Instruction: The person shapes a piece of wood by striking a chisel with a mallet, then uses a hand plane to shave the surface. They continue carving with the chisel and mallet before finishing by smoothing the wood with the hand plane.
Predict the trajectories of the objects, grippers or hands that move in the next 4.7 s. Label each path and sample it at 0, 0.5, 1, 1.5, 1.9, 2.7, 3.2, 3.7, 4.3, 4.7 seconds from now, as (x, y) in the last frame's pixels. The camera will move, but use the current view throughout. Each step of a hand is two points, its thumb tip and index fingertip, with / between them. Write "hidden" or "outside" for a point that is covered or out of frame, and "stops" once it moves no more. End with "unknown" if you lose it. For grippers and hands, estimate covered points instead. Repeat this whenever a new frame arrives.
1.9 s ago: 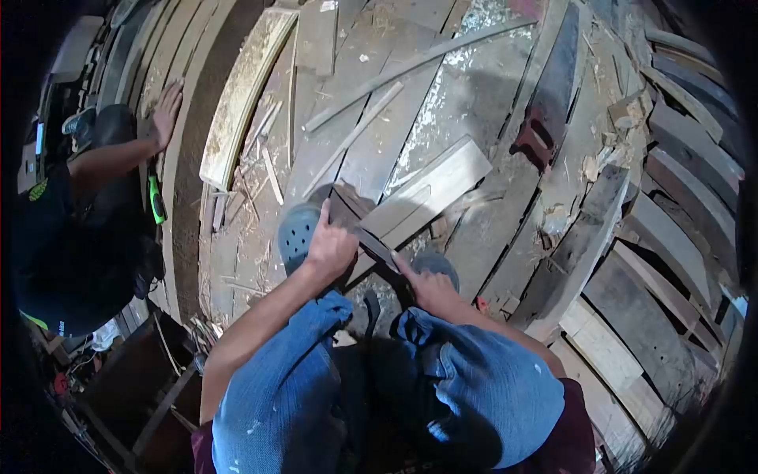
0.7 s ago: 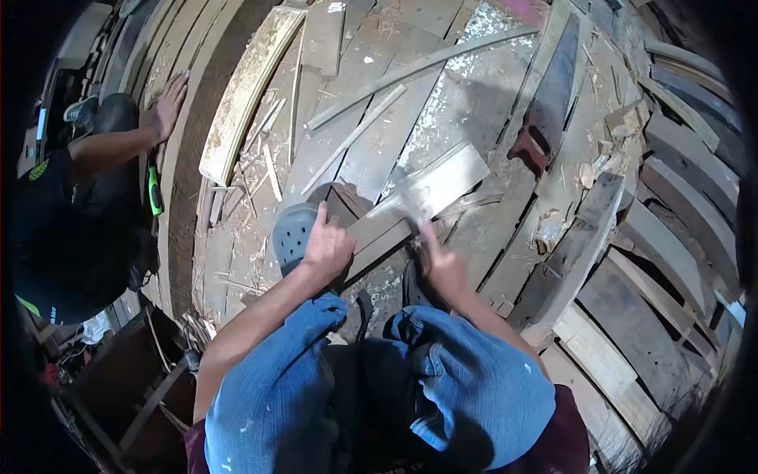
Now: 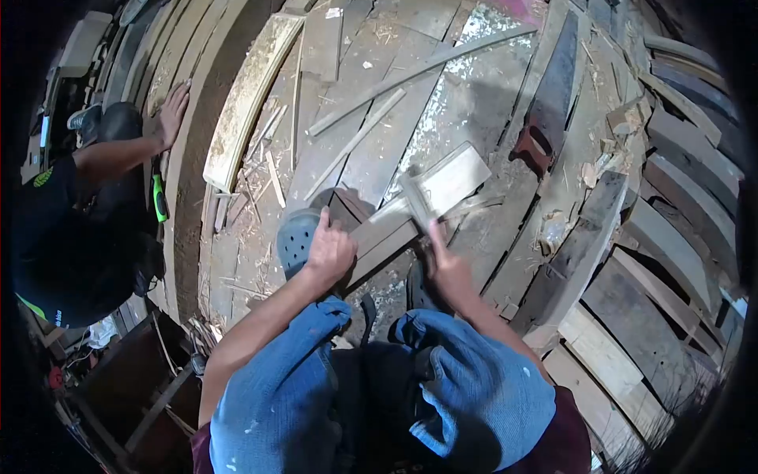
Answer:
long dark flat file: (419, 206) (418, 207) (416, 208) (427, 194) (389, 241) (424, 194) (376, 245) (398, 233) (375, 263) (406, 225)
left hand: (347, 250)/(341, 251) (348, 251)/(341, 254) (348, 252)/(342, 255) (347, 251)/(341, 252) (348, 248)/(340, 252) (349, 245)/(343, 248) (350, 247)/(344, 250) (341, 249)/(336, 239) (336, 235)/(331, 208) (334, 236)/(330, 210)
right hand: (433, 265)/(425, 230) (433, 262)/(430, 223) (430, 265)/(421, 230) (440, 247)/(441, 212) (429, 274)/(411, 246) (430, 243)/(436, 211) (409, 278)/(400, 248) (417, 276)/(409, 245) (416, 296)/(394, 266) (422, 285)/(401, 252)

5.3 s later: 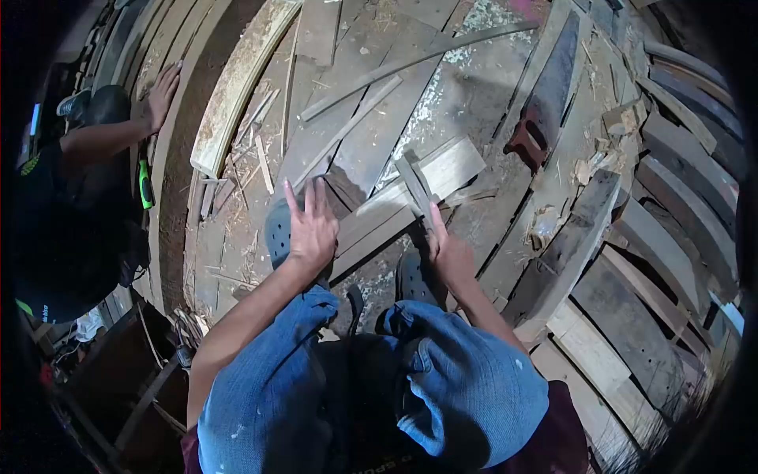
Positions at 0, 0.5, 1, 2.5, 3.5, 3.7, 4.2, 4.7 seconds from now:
long dark flat file: (418, 194) (413, 198) (548, 170) (504, 166) (466, 172) (456, 162) (384, 217) (450, 178)
thin pale wooden strip: (381, 232) (381, 232) (381, 232) (399, 182) (414, 198) (414, 203) (429, 202) (429, 202)
left hand: (326, 223)/(321, 200) (327, 227)/(320, 201) (343, 243)/(336, 192) (317, 192)/(314, 184) (369, 238)/(363, 231) (370, 232)/(367, 227) (370, 214)/(361, 210) (366, 226)/(337, 212)
right hand: (437, 246)/(434, 204) (431, 249)/(420, 214) (534, 199)/(558, 175) (476, 165)/(464, 167) (432, 187)/(431, 189) (431, 185)/(440, 189) (415, 260)/(403, 230) (441, 232)/(446, 205)

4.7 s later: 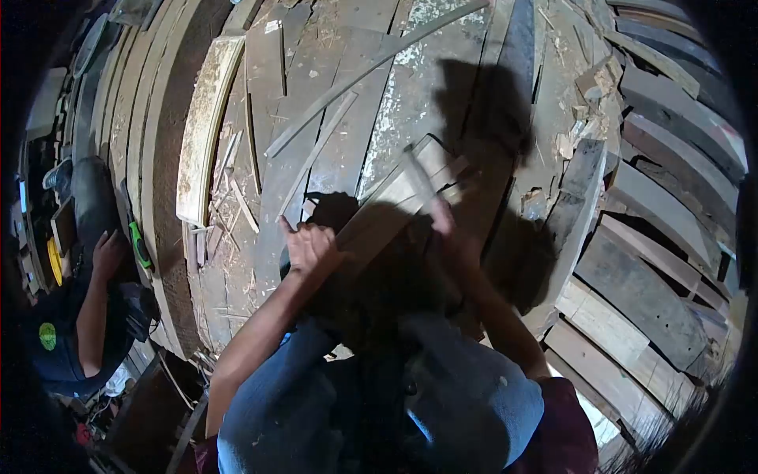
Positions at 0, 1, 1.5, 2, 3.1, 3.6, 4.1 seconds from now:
long dark flat file: (424, 184) (468, 183) (401, 216) (388, 250) (442, 191) (366, 262) (444, 185)
left hand: (351, 248)/(320, 241) (354, 256)/(319, 241) (337, 258)/(314, 231) (325, 258)/(307, 221) (340, 268)/(312, 229) (338, 259)/(311, 236) (338, 261)/(312, 229)
right hand: (427, 239)/(425, 213) (445, 226)/(449, 214) (421, 264)/(416, 233) (408, 284)/(406, 263) (424, 276)/(411, 259) (421, 270)/(405, 247) (426, 258)/(427, 246)

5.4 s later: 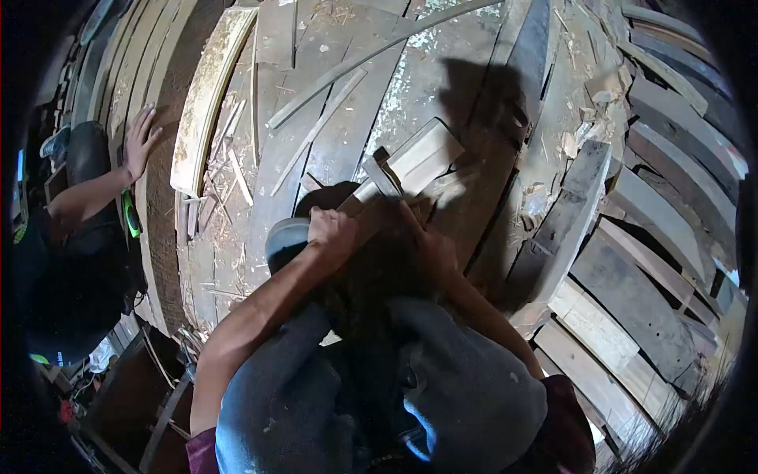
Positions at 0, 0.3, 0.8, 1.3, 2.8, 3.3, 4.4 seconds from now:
long dark flat file: (391, 188) (373, 204) (397, 198) (363, 245) (369, 229) (442, 160) (397, 195)
left hand: (342, 235)/(337, 234) (336, 227)/(333, 224) (343, 236)/(320, 213) (342, 237)/(321, 216) stops
right hand: (407, 237)/(401, 205) (403, 253)/(388, 221) (425, 238)/(419, 208) (413, 259)/(408, 249) (407, 254)/(400, 232) (433, 234)/(425, 205) (431, 242)/(416, 209)

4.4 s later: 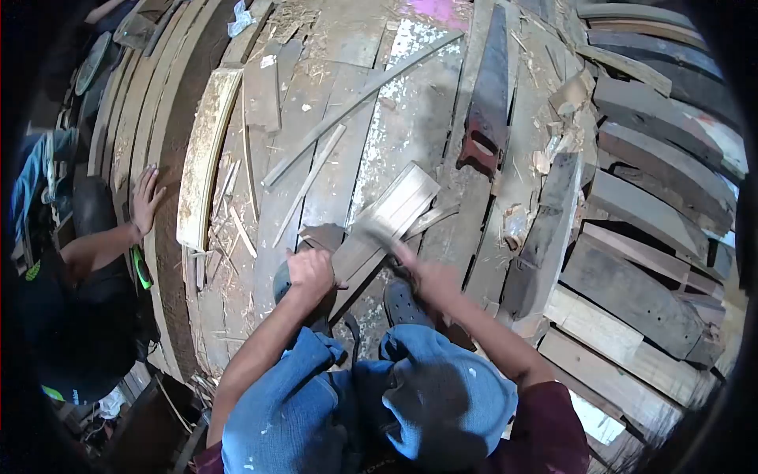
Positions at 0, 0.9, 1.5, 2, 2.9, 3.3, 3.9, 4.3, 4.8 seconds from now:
long dark flat file: (385, 237) (447, 220) (444, 230) (454, 233) (349, 278) (360, 265) (402, 223) (367, 275) (422, 199)
left hand: (347, 284)/(317, 265) (347, 284)/(321, 267) (394, 231)/(372, 210) (422, 203)/(398, 180) (308, 215)/(304, 214) (315, 220)/(311, 219) (341, 237)/(337, 235) (340, 236)/(336, 234) (342, 242)/(338, 238)
right hand: (420, 274)/(403, 247) (452, 247)/(460, 235) (449, 261)/(449, 270) (456, 263)/(447, 279) (367, 295)/(381, 297) (378, 284)/(392, 287) (389, 265)/(400, 267) (385, 283)/(400, 287) (427, 223)/(427, 239)

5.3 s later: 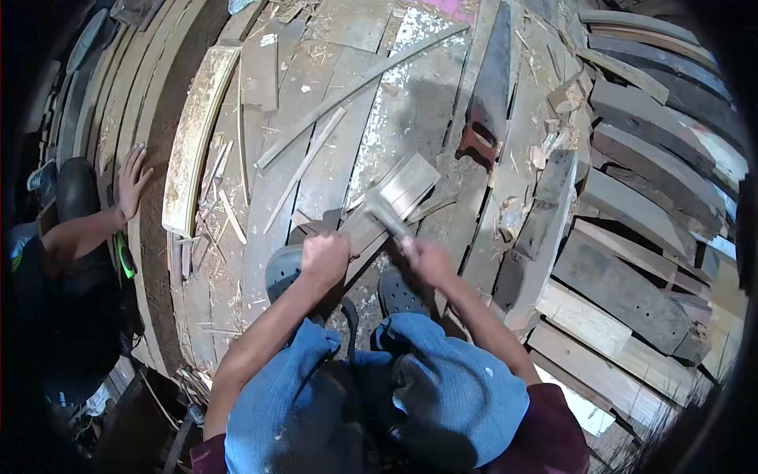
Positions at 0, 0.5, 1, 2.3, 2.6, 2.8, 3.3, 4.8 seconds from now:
long dark flat file: (390, 220) (384, 225) (406, 206) (399, 216) (394, 221) (409, 212) (412, 196) (425, 203)
right hand: (405, 240)/(414, 245) (400, 245)/(410, 255) (417, 223)/(423, 237) (417, 233)/(422, 240) (415, 234)/(423, 241) (418, 239)/(431, 217) (421, 235)/(421, 210) (426, 244)/(422, 216)

